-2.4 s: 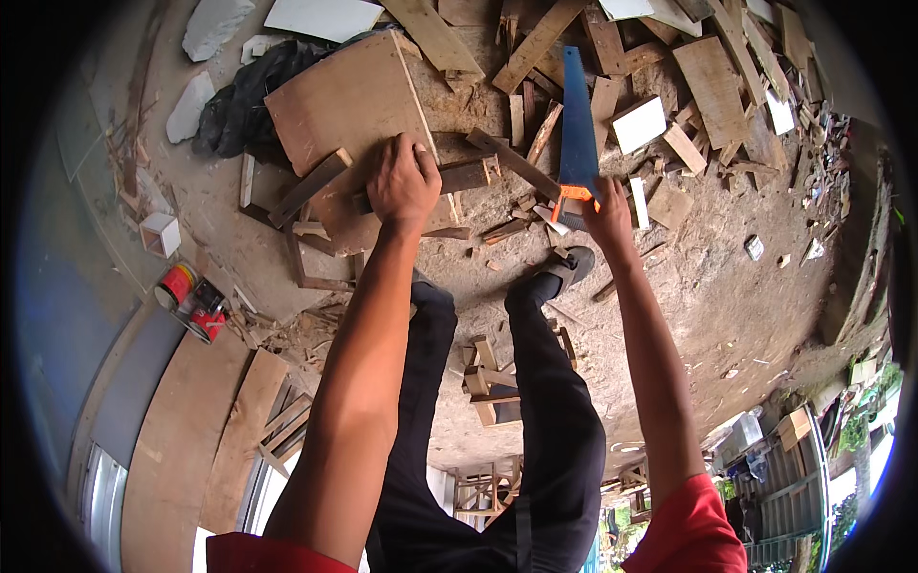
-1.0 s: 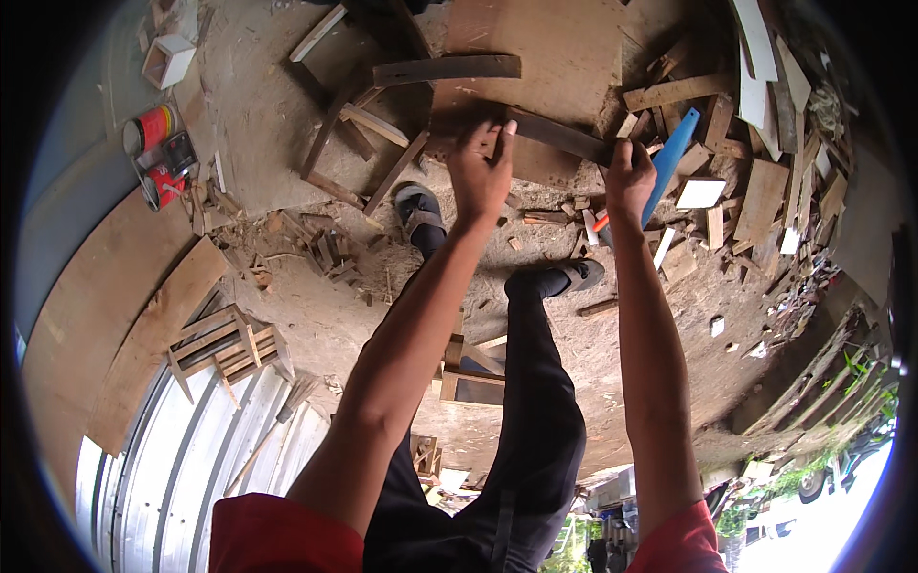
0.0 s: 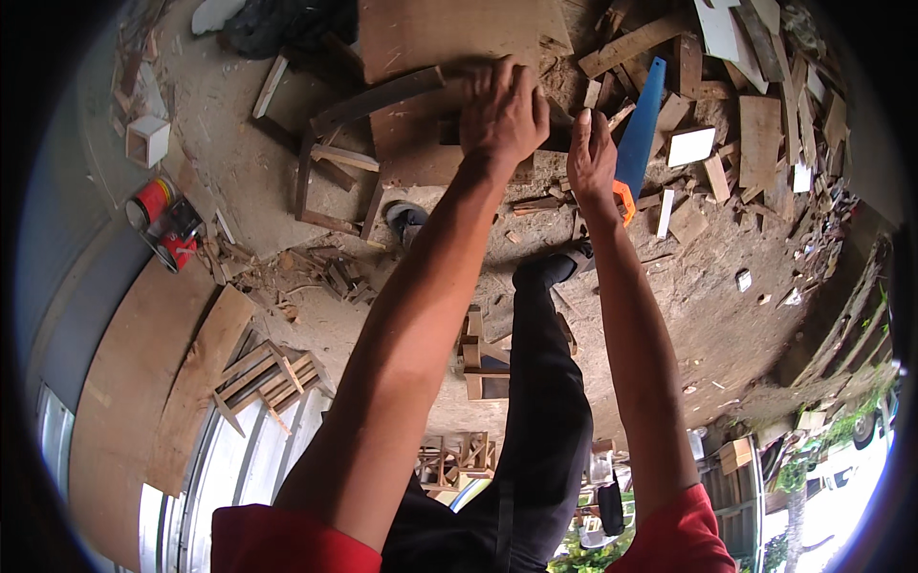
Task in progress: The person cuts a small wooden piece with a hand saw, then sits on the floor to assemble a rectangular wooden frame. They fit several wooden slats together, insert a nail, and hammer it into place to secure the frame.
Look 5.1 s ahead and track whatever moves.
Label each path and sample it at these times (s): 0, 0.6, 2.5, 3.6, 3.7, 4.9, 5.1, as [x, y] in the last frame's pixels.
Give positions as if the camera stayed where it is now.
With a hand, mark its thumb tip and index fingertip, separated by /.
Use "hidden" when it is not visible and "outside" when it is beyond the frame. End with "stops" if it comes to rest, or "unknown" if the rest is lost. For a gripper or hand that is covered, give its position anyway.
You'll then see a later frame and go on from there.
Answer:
hand saw with orange handle: [637, 143] [626, 142] [573, 283] [734, 280] [723, 276] [580, 314] [578, 305]
short dark wooden piece: [534, 135] [523, 134] [504, 145] [509, 149] [511, 150] [513, 140] [510, 142]
left hand: [539, 91]/[524, 74] [550, 158]/[527, 118] [516, 112]/[499, 66] [501, 119]/[508, 78] stops
right hand: [581, 111]/[580, 112] [587, 210]/[594, 198] [535, 379]/[546, 388] [727, 380]/[714, 384] [721, 391]/[708, 395] [550, 423]/[566, 436] [550, 414]/[565, 432]

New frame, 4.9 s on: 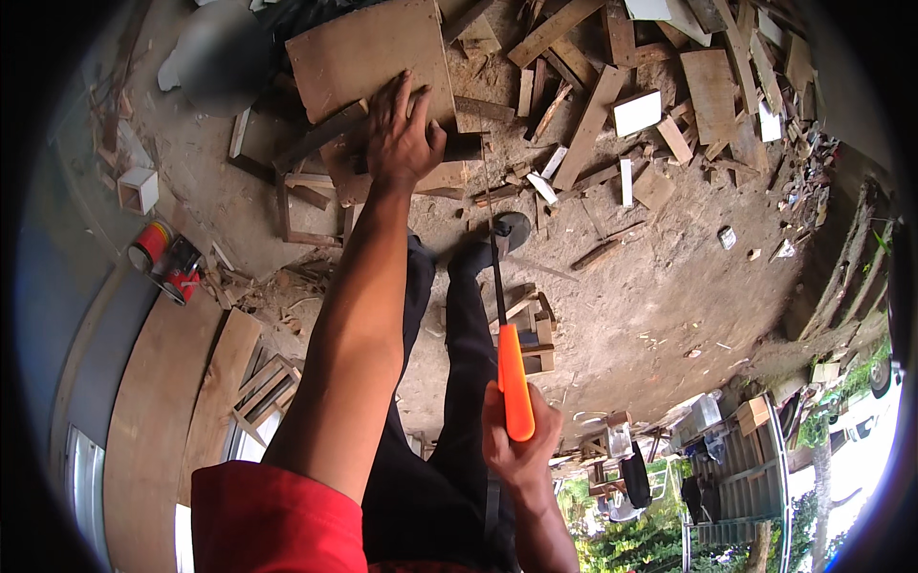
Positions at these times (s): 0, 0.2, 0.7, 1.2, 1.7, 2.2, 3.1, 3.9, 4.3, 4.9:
hand saw with orange handle: [501, 294] [496, 286] [507, 288] [501, 272] [497, 264] [500, 267] [498, 219] [490, 222] [496, 233] [489, 142]
left hand: [431, 125]/[427, 87] [429, 127]/[427, 90] [434, 127]/[426, 90] [434, 126]/[427, 89] [439, 129]/[429, 121] stops
right hand: [486, 391]/[504, 402] [483, 383]/[501, 398] [502, 390]/[513, 401] [497, 347]/[502, 355] [490, 355]/[497, 370] [496, 343]/[502, 353] [494, 290]/[495, 310] [488, 302]/[487, 308] [489, 303]/[488, 302] [496, 235]/[490, 243]

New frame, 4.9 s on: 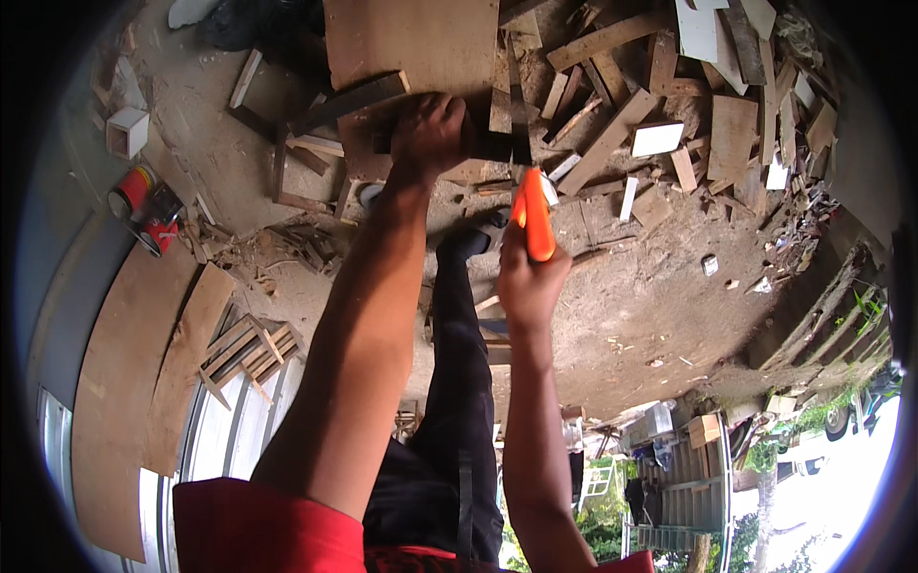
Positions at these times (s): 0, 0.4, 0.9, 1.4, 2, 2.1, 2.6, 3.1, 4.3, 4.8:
hand saw with orange handle: [524, 150] [524, 144] [504, 216] [501, 269] [520, 168] [515, 157] [506, 233] [521, 180] [507, 256] [505, 292]
left hand: [462, 116]/[454, 115] [465, 123]/[455, 118] [457, 119]/[447, 113] [454, 111]/[444, 112] [455, 113]/[446, 111] [452, 116]/[444, 115] [454, 113]/[446, 109] [461, 118]/[453, 112] [469, 94]/[442, 74] [464, 98]/[438, 73]
right hand: [515, 246]/[506, 251] [514, 237]/[505, 255] [486, 293]/[486, 299] [479, 339]/[478, 345] [495, 241]/[494, 245] [486, 237]/[486, 240] [487, 301]/[485, 300] [504, 246]/[503, 268] [483, 331]/[482, 338] [483, 362]/[483, 363]

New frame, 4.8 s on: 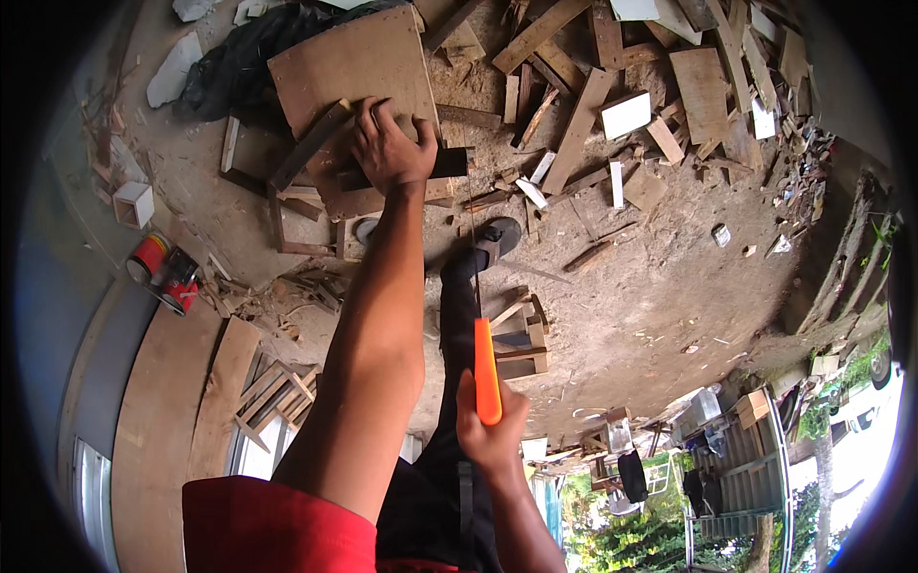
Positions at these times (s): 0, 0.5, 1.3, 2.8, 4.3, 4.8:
hand saw with orange handle: [478, 298] [489, 319] [482, 280] [485, 163] [586, 202] [606, 185]
right hand: [463, 370]/[466, 371] [475, 386]/[477, 396] [473, 344]/[474, 353] [474, 246]/[473, 257] [545, 259]/[553, 260] [447, 148]/[459, 140]

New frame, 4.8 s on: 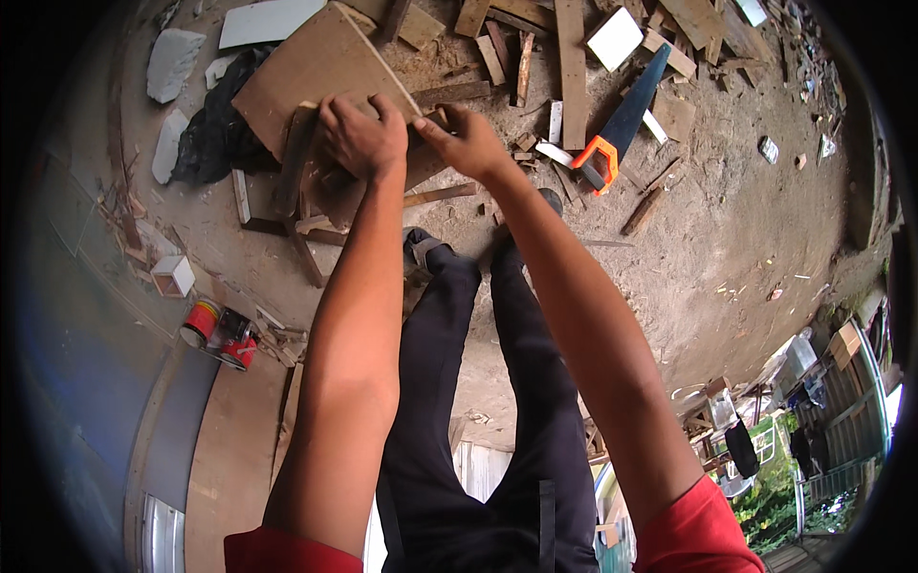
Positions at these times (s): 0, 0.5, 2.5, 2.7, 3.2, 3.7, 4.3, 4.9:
short dark wooden piece: [410, 140] [347, 253] hidden hidden hidden hidden hidden hidden
left hand: [377, 95]/[353, 93] [312, 281]/[293, 228] unknown
right hand: [424, 116]/[442, 111] [489, 210]/[463, 218] unknown

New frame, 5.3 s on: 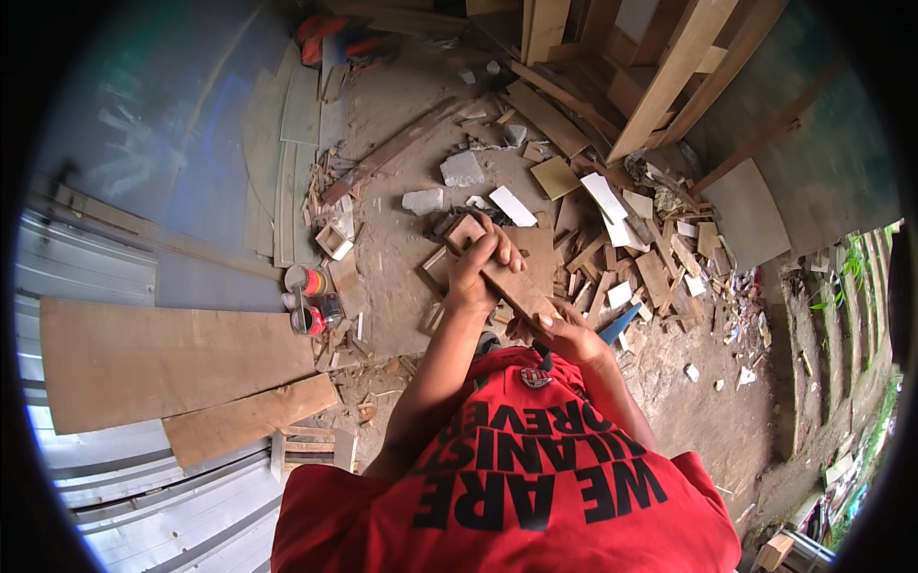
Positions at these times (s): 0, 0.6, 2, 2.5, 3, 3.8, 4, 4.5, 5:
short dark wooden piece: [502, 275] [508, 261] [524, 338] [521, 276] stops
small wooden chair with white seat: hidden hidden [573, 397] [562, 422] [553, 442] [553, 446] [554, 440] [545, 416] [551, 406]
left hand: [481, 237]/[488, 222] [523, 236]/[517, 239] [494, 313]/[492, 320] [506, 305]/[502, 306] [528, 334]/[524, 334] [535, 398]/[532, 393] [526, 394]/[522, 390] [525, 355]/[520, 351] [521, 350]/[516, 350]
right hand: [542, 317]/[519, 300] [508, 321]/[514, 272] [524, 361]/[533, 356] [530, 292]/[533, 281] [572, 435]/[577, 440] [530, 427]/[533, 450] [526, 415]/[534, 436] [523, 391]/[539, 391] [538, 376]/[553, 385]

